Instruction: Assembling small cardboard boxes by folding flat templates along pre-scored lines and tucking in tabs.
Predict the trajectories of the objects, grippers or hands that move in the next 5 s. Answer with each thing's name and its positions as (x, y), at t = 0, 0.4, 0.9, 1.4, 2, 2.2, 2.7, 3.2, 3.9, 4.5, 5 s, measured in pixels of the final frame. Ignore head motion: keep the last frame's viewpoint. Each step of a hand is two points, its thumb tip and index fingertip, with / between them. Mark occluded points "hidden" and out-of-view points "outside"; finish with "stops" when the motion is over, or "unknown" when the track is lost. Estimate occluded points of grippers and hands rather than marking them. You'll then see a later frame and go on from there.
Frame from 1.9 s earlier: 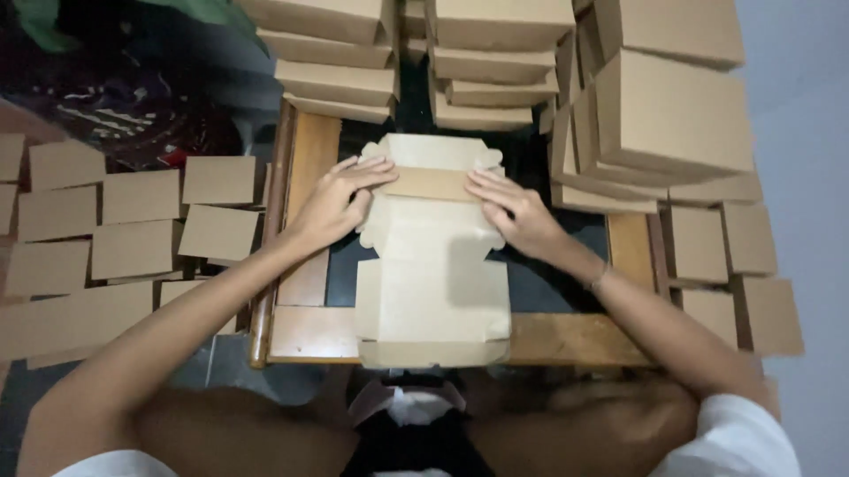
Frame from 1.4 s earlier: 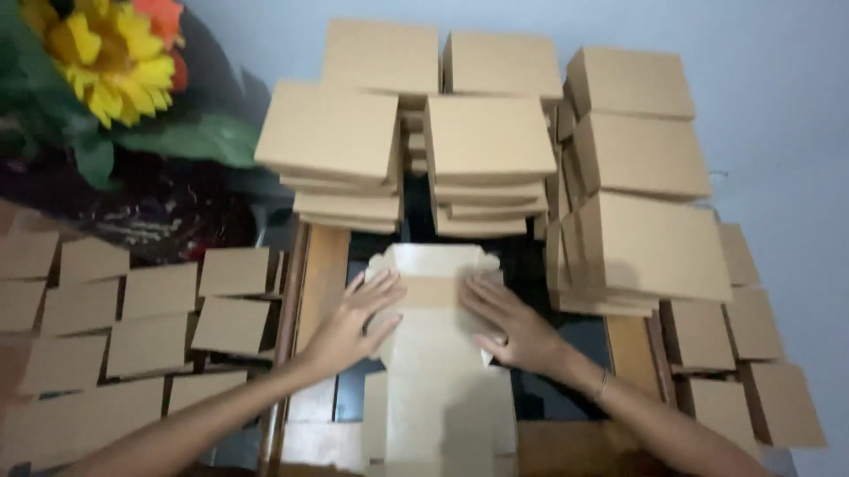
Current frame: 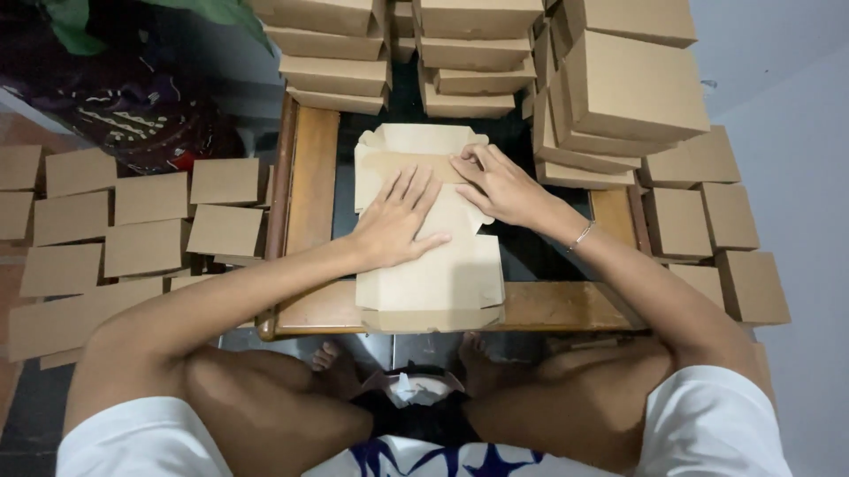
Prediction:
flat cardboard box template: (428, 238) (433, 241) (432, 242) (431, 239) (431, 241) (431, 241) (433, 240) (432, 238) (428, 205) (429, 177) (425, 191)
left hand: (449, 240)/(436, 181) (451, 256)/(451, 191) (451, 253)/(455, 200) (450, 253)/(451, 201) (448, 252)/(451, 198) (449, 253)/(452, 199) (451, 251)/(467, 216) (464, 278)/(473, 229) (483, 300)/(504, 258) (447, 235)/(448, 185) (439, 227)/(437, 175)
right hand: (458, 190)/(452, 165) (457, 183)/(436, 158) (440, 177)/(412, 164) (431, 174)/(398, 158) (465, 177)/(443, 170) (472, 177)/(456, 173) (457, 189)/(460, 149) (454, 157)/(454, 158) (469, 132)/(490, 119) (448, 95)/(450, 88) (474, 140)/(457, 125)

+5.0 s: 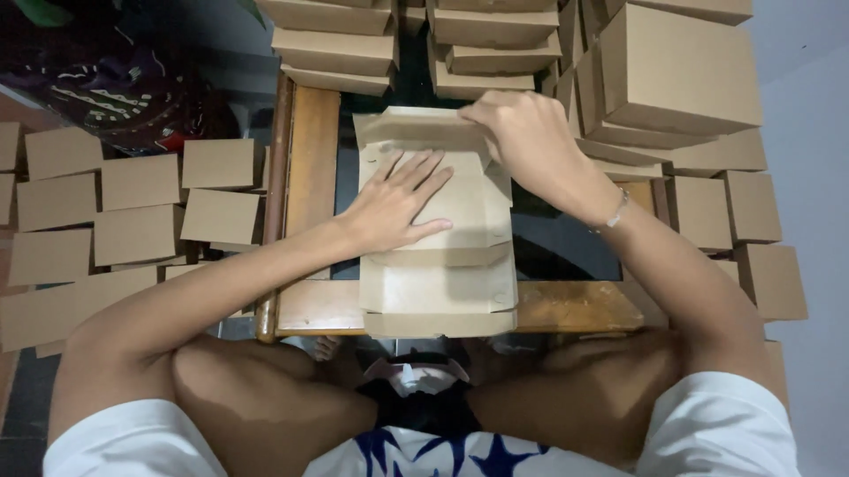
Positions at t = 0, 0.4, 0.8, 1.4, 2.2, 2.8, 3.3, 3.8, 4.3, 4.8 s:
flat cardboard box template: (432, 183) (431, 192) (434, 194) (437, 198) (440, 198) (440, 196) (439, 196) stops
left hand: (446, 221)/(445, 165) (442, 220)/(439, 182) (439, 243)/(440, 219) (445, 195)/(459, 163) (431, 205)/(436, 152) (405, 193)/(398, 138) (405, 196)/(387, 124) stops
right hand: (488, 129)/(470, 112) (467, 182)/(467, 182) (458, 237)/(457, 191) (462, 223)/(461, 176) (466, 212)/(470, 150) (481, 205)/(488, 151) (468, 209)/(481, 153) (439, 209)/(447, 147) (401, 218)/(404, 143) (395, 210)/(395, 145)

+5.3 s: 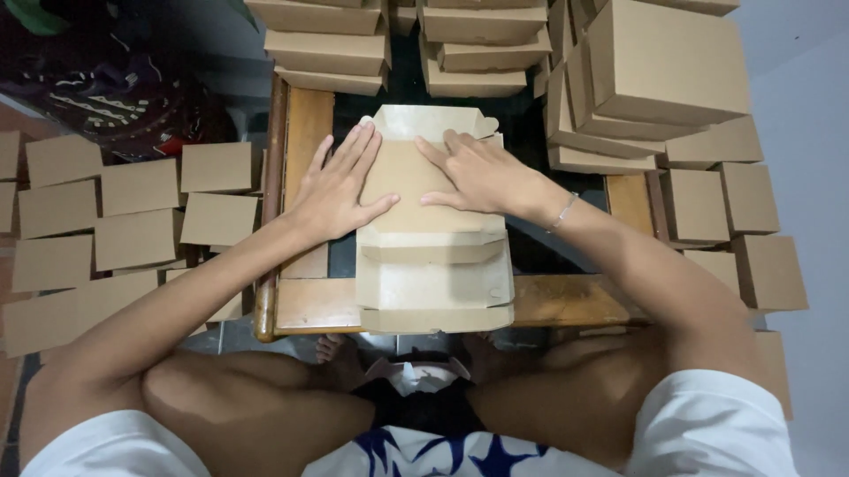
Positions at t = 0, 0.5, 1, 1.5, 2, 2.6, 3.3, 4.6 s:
flat cardboard box template: (430, 197) (431, 195) (435, 194) (433, 195) (426, 183) (420, 172) (428, 157) (444, 174)
left hand: (397, 198)/(377, 134) (395, 195)/(376, 135) (396, 203)/(378, 136) (396, 226)/(392, 146) (381, 168)/(371, 98) (365, 121)/(353, 136) (382, 105)/(388, 102) (435, 131)/(445, 128)
right hand: (421, 201)/(420, 140) (455, 193)/(461, 142) (473, 194)/(490, 144) (474, 241)/(488, 149) (492, 143)/(509, 132) (458, 174)/(479, 153) (434, 208)/(436, 155) (466, 210)/(458, 171)

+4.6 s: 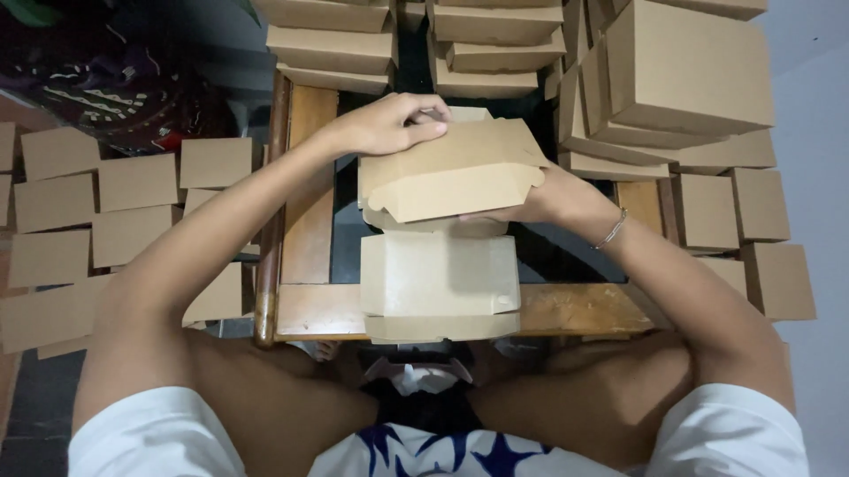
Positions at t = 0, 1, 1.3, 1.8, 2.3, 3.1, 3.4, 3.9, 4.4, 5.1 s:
flat cardboard box template: (448, 172) (440, 187) (435, 194) (435, 194) (437, 197) (435, 199) (435, 199) (436, 202) (436, 201) (440, 191)
left hand: (441, 129)/(451, 126) (429, 153)/(452, 142) (428, 162)/(453, 143) (432, 189)/(450, 146) (440, 201)/(450, 155) (447, 232)/(471, 192) (446, 232)/(471, 198) (445, 230)/(467, 202) (450, 235)/(460, 198) (412, 172)/(421, 155)
right hand: (470, 209)/(463, 170) (451, 304)/(440, 262) (466, 315)/(432, 290) (473, 173)/(463, 142) (472, 173)/(471, 144) (471, 162)/(450, 137) (437, 165)/(444, 153) (408, 160)/(390, 139) (416, 165)/(406, 146) (480, 187)/(478, 148)

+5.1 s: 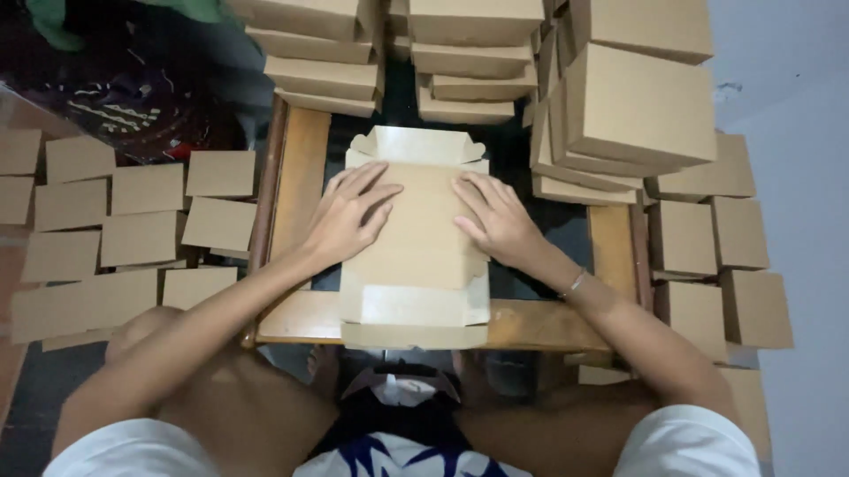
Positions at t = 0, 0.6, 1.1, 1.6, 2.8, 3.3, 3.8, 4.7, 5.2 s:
flat cardboard box template: (417, 225) (424, 232) (423, 224) (424, 221) (424, 193) (414, 172) (378, 148) (337, 234) (332, 236)
left hand: (389, 208)/(399, 192) (396, 210)/(407, 196) (361, 198)/(399, 185) (341, 207)/(385, 179) (359, 170)/(371, 169) (346, 126)/(357, 154) (252, 116)/(274, 113) (318, 134)/(398, 160) (305, 167)/(370, 171)
right hand: (455, 221)/(453, 184) (463, 227)/(460, 194) (474, 202)/(463, 183) (494, 194)/(471, 182) (504, 186)/(491, 163) (480, 197)/(487, 161) (468, 213)/(479, 214) (362, 103)/(356, 104) (311, 65)/(305, 73)

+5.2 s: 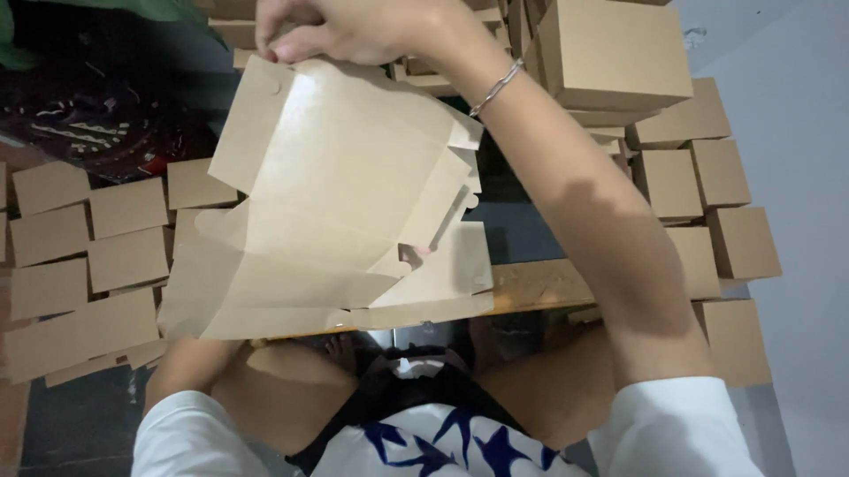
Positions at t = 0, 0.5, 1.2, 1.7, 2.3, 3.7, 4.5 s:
flat cardboard box template: (318, 225) (316, 220) (407, 214) (404, 215) (412, 215) stops
left hand: (282, 157)/(351, 156) (296, 113)/(350, 107) (357, 135)/(348, 107) (359, 149)/(364, 113) (362, 131)/(389, 126) (434, 177)/(417, 127) (451, 207)/(454, 168)

